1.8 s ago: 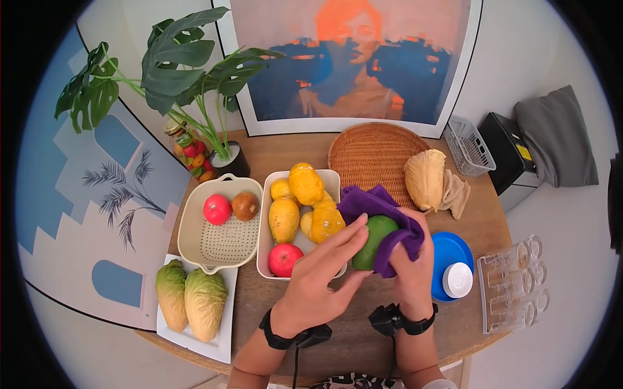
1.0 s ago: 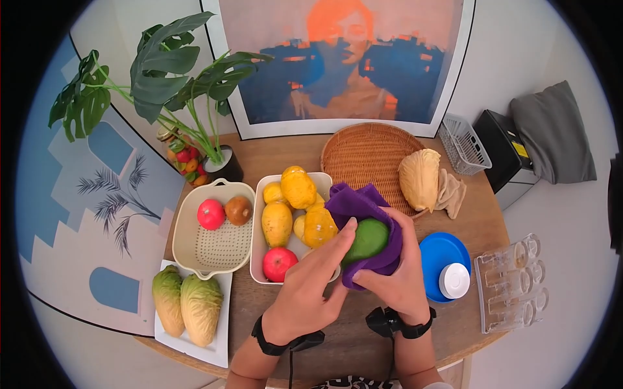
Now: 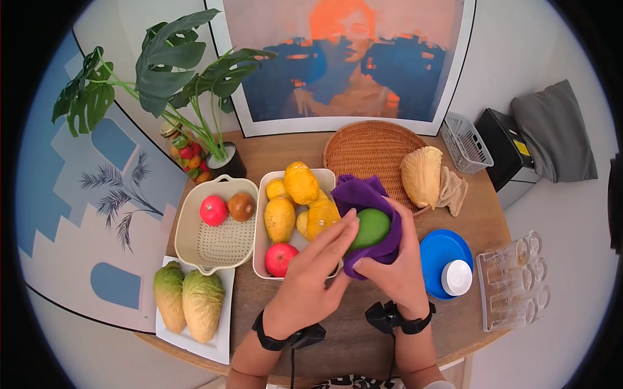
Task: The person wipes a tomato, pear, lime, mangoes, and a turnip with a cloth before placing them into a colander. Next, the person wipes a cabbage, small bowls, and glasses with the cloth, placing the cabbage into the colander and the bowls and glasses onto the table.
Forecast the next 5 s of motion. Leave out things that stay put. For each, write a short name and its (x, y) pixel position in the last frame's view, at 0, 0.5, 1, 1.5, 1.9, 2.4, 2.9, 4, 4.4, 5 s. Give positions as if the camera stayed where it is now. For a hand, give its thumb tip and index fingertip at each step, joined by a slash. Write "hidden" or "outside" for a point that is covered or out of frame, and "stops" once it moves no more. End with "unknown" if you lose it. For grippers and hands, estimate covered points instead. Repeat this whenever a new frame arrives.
green lime: (368, 230) (372, 244) (365, 231) (372, 241) (368, 231) (371, 237) (371, 252) (366, 235) (366, 246) (359, 235)
purple cloth: (371, 214) (387, 215) (370, 216) (385, 215) (374, 215) (375, 217) (384, 221) (373, 221) (375, 223) (381, 236)
left hand: (351, 266)/(359, 220) (363, 277)/(372, 232) (356, 268)/(356, 221) (365, 278)/(367, 229) (362, 272)/(360, 218) (362, 271)/(343, 205) (368, 292)/(367, 227) (363, 279)/(366, 224) (360, 281)/(366, 227) (360, 274)/(351, 215)
right hand: (353, 260)/(380, 201) (404, 220)/(398, 212) (351, 265)/(375, 203) (400, 224)/(394, 211) (359, 255)/(379, 204) (363, 264)/(381, 205) (394, 221)/(389, 216) (358, 257)/(373, 210) (372, 244)/(378, 213) (378, 250)/(368, 206)

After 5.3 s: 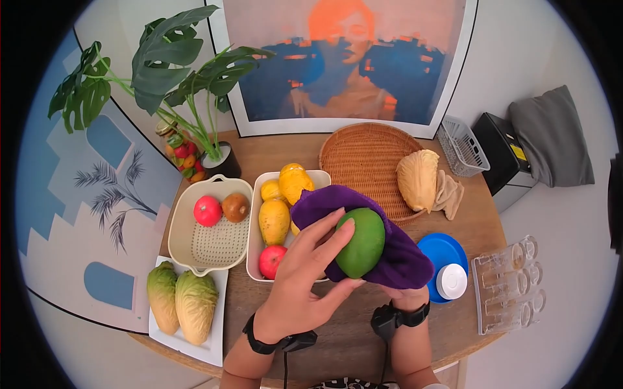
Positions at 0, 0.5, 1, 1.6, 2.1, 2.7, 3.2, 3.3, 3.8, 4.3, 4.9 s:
green lime: (359, 242) (363, 248) (363, 244) (369, 246) (365, 256) (359, 240) (367, 265) (364, 263) (353, 248) (360, 264) (356, 247)
purple cloth: (380, 243) (360, 228) (363, 225) (367, 226) (365, 224) (359, 229) (368, 232) (366, 230) (356, 232) (367, 230) (355, 236)
left hand: (357, 282)/(353, 224) (354, 281)/(367, 236) (361, 284)/(353, 219) (361, 284)/(365, 223) (364, 292)/(356, 225) (348, 280)/(361, 225) (365, 301)/(373, 239) (365, 299)/(371, 236) (354, 285)/(356, 222) (357, 298)/(365, 234) (347, 288)/(362, 231)
right hand: (384, 252)/(368, 209) (373, 243)/(361, 214) (381, 232)/(367, 215) (374, 235)/(364, 213) (389, 218)/(374, 217) (351, 253)/(356, 218) (383, 221)/(374, 229) (383, 224)/(372, 226) (347, 258)/(353, 221) (378, 222)/(370, 234) (346, 263)/(352, 229)

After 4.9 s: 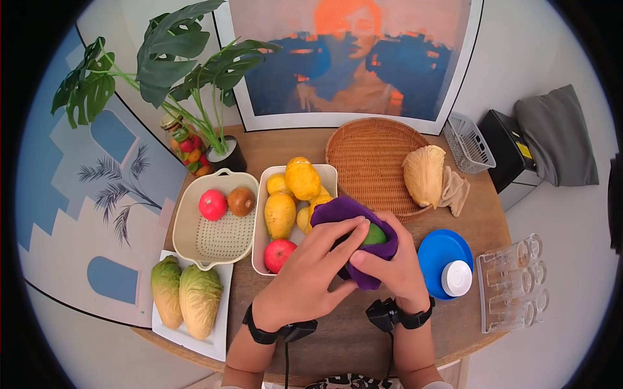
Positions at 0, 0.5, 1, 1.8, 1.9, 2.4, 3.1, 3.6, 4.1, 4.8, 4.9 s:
green lime: (365, 240) (364, 258) (353, 244) (274, 218) (239, 219) (239, 237) stops
purple cloth: (362, 230) (368, 236) (365, 227) (381, 233) (386, 230) (384, 230) (390, 206) (368, 214) (384, 220) (374, 227) (374, 226)
large yellow mango: (319, 211) (319, 211) (319, 211) (319, 211) (319, 211) (319, 211) (327, 206) (352, 226) (360, 241) (351, 230) (357, 236)
left hand: (353, 283)/(369, 225) (361, 287)/(371, 228) (363, 282)/(354, 215) (281, 245)/(270, 195) (251, 237)/(238, 196) (308, 238)/(290, 203) (328, 228)/(309, 184) (346, 266)/(338, 205) (358, 280)/(347, 217) (355, 269)/(340, 207) (362, 275)/(347, 211)
right hand: (353, 257)/(359, 223) (378, 226)/(364, 227) (365, 234)/(361, 218) (399, 213)/(396, 225) (409, 208)/(404, 221) (405, 209)/(401, 219) (392, 222)/(405, 187) (349, 255)/(371, 194) (392, 212)/(384, 212) (357, 255)/(364, 204) (362, 242)/(367, 204)

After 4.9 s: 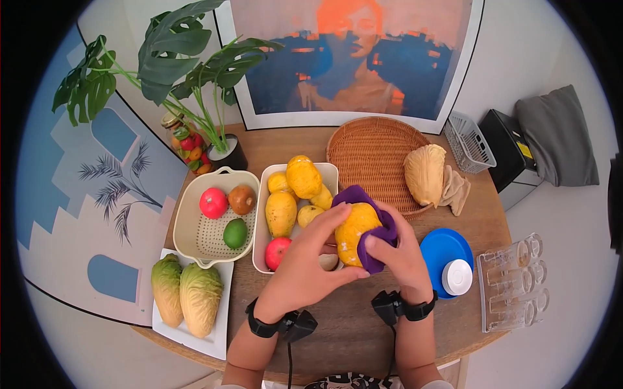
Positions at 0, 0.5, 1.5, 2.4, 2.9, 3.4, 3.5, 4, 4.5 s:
purple cloth: (375, 224) (387, 219) (388, 220) (385, 230) (399, 229) (380, 231) (381, 230) (391, 218) (382, 225)
large yellow mango: (358, 233) (373, 254) (367, 246) (363, 231) (370, 247) (356, 224) (353, 224) (376, 247) (362, 229)
left hand: (363, 273)/(348, 209) (365, 296)/(365, 224) (361, 286)/(360, 219) (368, 271)/(345, 205) (361, 291)/(351, 213) (357, 261)/(333, 203) (356, 262)/(332, 203) (365, 287)/(358, 215) (357, 270)/(347, 202)
right hand: (363, 240)/(368, 202) (394, 211)/(385, 211) (385, 222)/(383, 205) (362, 270)/(374, 201) (393, 227)/(390, 210) (354, 258)/(364, 197) (359, 255)/(368, 196) (398, 211)/(389, 207) (359, 263)/(375, 194)

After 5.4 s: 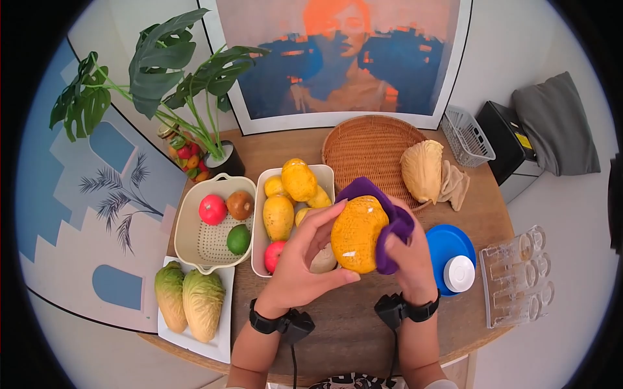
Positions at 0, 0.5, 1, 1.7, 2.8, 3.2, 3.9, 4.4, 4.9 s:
purple cloth: (387, 220) (382, 222) (394, 216) (389, 220) (388, 220) (383, 219) (384, 224) (387, 233) (398, 221)
large yellow mango: (359, 233) (362, 245) (367, 246) (363, 243) (366, 242) (363, 241) (365, 240) (368, 244) (373, 249)
left hand: (358, 280)/(344, 203) (355, 285)/(356, 217) (365, 290)/(364, 220) (365, 291)/(353, 216) (364, 283)/(366, 219) (363, 280)/(363, 216) (365, 280)/(367, 218) (366, 286)/(369, 216) (374, 297)/(363, 215)
right hand: (384, 230)/(382, 197) (374, 236)/(379, 203) (392, 212)/(386, 204) (383, 227)/(384, 204) (381, 233)/(380, 203) (373, 239)/(376, 202) (372, 235)/(376, 200) (365, 261)/(377, 205) (396, 214)/(391, 210)

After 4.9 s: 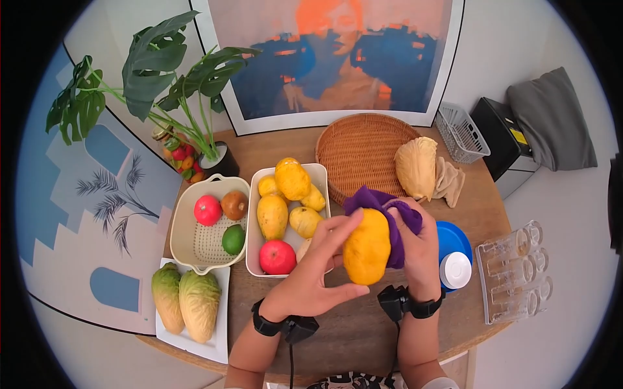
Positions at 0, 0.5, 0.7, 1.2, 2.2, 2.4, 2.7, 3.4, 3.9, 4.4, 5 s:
purple cloth: (390, 218) (379, 232) (380, 222) (380, 224) (387, 219) (388, 223) (376, 234) (389, 218) (364, 243) (381, 224) (382, 229)
large yellow mango: (366, 246) (353, 234) (359, 247) (355, 232) (365, 251) (360, 235) (352, 229) (363, 240) (339, 222) (349, 230) (360, 253)
left hand: (368, 294)/(355, 212) (359, 284)/(337, 201) (360, 293)/(353, 217) (359, 280)/(341, 199) (356, 293)/(357, 215) (362, 280)/(343, 197) (349, 270)/(333, 195) (365, 281)/(348, 202) (344, 264)/(319, 190) (350, 262)/(334, 197) (345, 280)/(370, 230)
right hand: (388, 210)/(383, 207) (357, 270)/(365, 200) (371, 233)/(370, 206) (364, 237)/(372, 198) (392, 208)/(383, 209) (374, 236)/(378, 198) (347, 272)/(363, 195) (379, 220)/(379, 200) (340, 251)/(353, 203) (376, 209)/(373, 212) (379, 215)/(373, 220)

